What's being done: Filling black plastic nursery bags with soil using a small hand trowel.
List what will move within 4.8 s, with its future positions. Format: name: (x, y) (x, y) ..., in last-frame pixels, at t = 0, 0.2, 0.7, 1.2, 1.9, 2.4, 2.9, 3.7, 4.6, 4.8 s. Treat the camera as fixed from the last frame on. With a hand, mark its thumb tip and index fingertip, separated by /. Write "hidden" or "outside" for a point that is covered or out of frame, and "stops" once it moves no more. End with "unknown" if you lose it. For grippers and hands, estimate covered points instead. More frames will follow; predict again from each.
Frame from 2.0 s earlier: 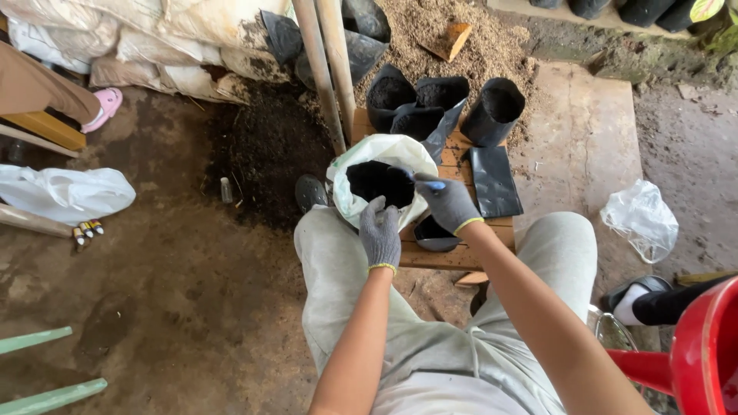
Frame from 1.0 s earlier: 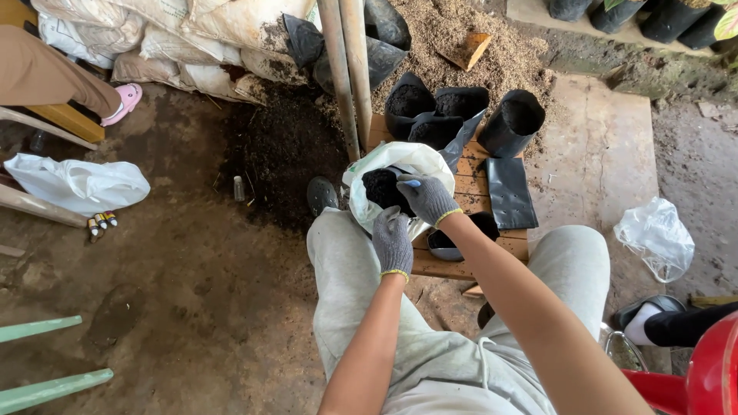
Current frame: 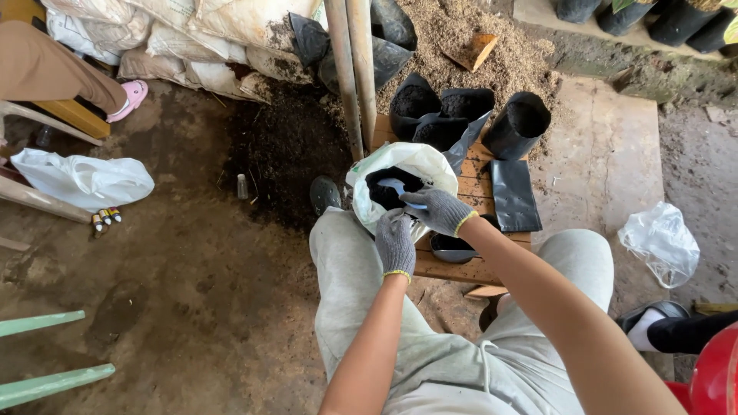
blue plastic hand trowel: (402, 195) (415, 189) (426, 178) (429, 182) (432, 188) (484, 195) (521, 236) (509, 241) (486, 238) (488, 235)
left hand: (405, 218)/(403, 212) (405, 218)/(403, 211) (406, 217)/(403, 211) (407, 217)/(404, 212) (410, 218)/(407, 213) (422, 220)/(418, 215) (446, 241)/(432, 240) (439, 247)/(431, 251) stops
right hand: (408, 206)/(400, 197) (421, 205)/(413, 196) (412, 175)/(416, 182) (430, 180)/(429, 192) (429, 176)/(430, 191) (513, 183)/(502, 188) (537, 227)/(534, 230) (514, 233)/(513, 236) (484, 228)/(485, 233) (488, 229)/(491, 234)

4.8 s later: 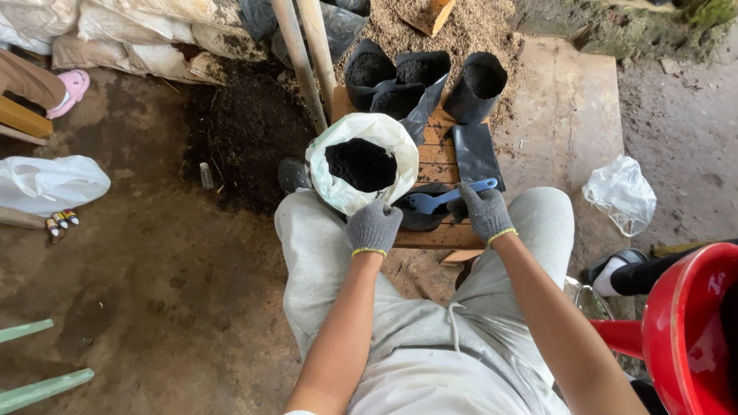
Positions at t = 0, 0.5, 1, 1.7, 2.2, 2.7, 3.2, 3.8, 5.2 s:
blue plastic hand trowel: (445, 197) (470, 193) (469, 204) (473, 200) (470, 200) (469, 199) (467, 194) (425, 161) (454, 165)
left hand: (397, 210)/(389, 217) (410, 209)/(395, 226) (416, 215)/(411, 201) (407, 209)/(388, 230) (400, 216)/(393, 223) (399, 214)/(394, 222) (390, 192)/(383, 212) (340, 183)/(336, 186) (375, 186)/(369, 182)
right hand: (444, 190)/(449, 196) (475, 183)/(474, 195) (472, 197)/(472, 197) (485, 192)/(481, 193) (480, 194)/(478, 194) (477, 195)/(474, 195) (474, 185)/(470, 188) (431, 153)/(434, 148) (489, 151)/(481, 154)

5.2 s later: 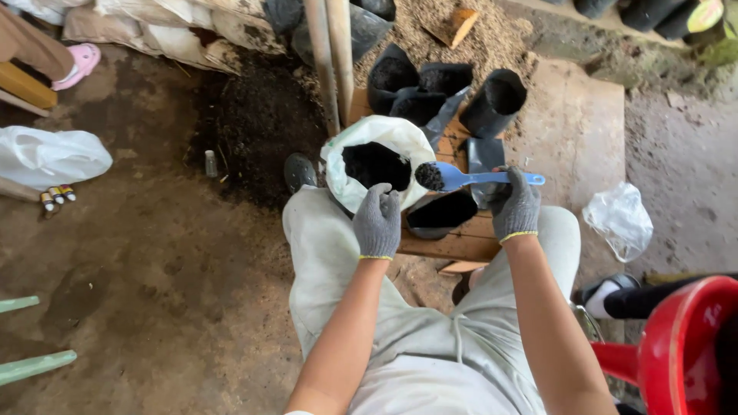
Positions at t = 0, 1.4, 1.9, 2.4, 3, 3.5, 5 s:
blue plastic hand trowel: (473, 178) (482, 216) (488, 208) (475, 211) (484, 210) (474, 215) (406, 160)
left hand: (395, 192)/(389, 188) (414, 222)/(407, 226) (414, 221)/(406, 226) (411, 220)/(405, 228) (418, 220)/(407, 227) (411, 207)/(404, 214) (358, 188)/(344, 179)
right hand: (510, 167)/(501, 169) (483, 217)/(479, 212) (497, 203)/(493, 203) (473, 203)/(475, 202) (491, 202)/(486, 203) (483, 204)/(483, 206) (417, 143)/(418, 155)

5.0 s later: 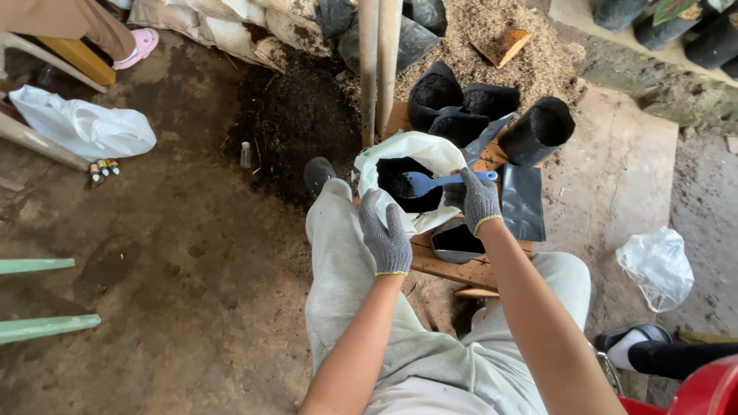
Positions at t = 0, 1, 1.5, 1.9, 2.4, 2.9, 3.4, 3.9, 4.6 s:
blue plastic hand trowel: (442, 181) (536, 245) (508, 250) (521, 250) (520, 251) (507, 249) (524, 252) (519, 249) (514, 221)
left hand: (391, 206)/(378, 194) (457, 244)/(436, 254) (447, 248)/(437, 250) (446, 248)/(436, 248) (448, 249)/(437, 250) (447, 250)/(437, 252) (447, 237)/(436, 249) (442, 227)/(430, 245) (418, 213)/(414, 217)
right hand: (456, 166)/(454, 177) (558, 237)/(552, 238) (502, 244)/(501, 239) (525, 250)/(523, 242) (520, 239)/(515, 241) (511, 244)/(511, 249) (529, 244)/(526, 249) (521, 246)/(521, 242) (544, 210)/(537, 212)

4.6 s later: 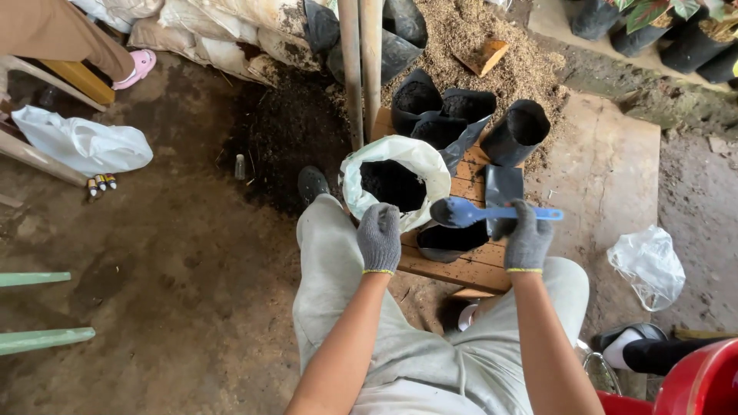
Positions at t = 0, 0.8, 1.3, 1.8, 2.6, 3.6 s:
blue plastic hand trowel: (489, 213) (406, 174) (431, 173) (500, 212) (493, 240) (505, 240)
left hand: (395, 206)/(392, 211) (378, 199)/(363, 190) (386, 198)/(369, 186) (415, 205)/(405, 189) (438, 237)/(418, 258) (432, 236)/(419, 248)
right hand: (516, 201)/(510, 203) (402, 158)/(407, 171) (438, 161)/(436, 169) (531, 208)/(522, 210) (494, 231)/(496, 236) (504, 241)/(502, 234)

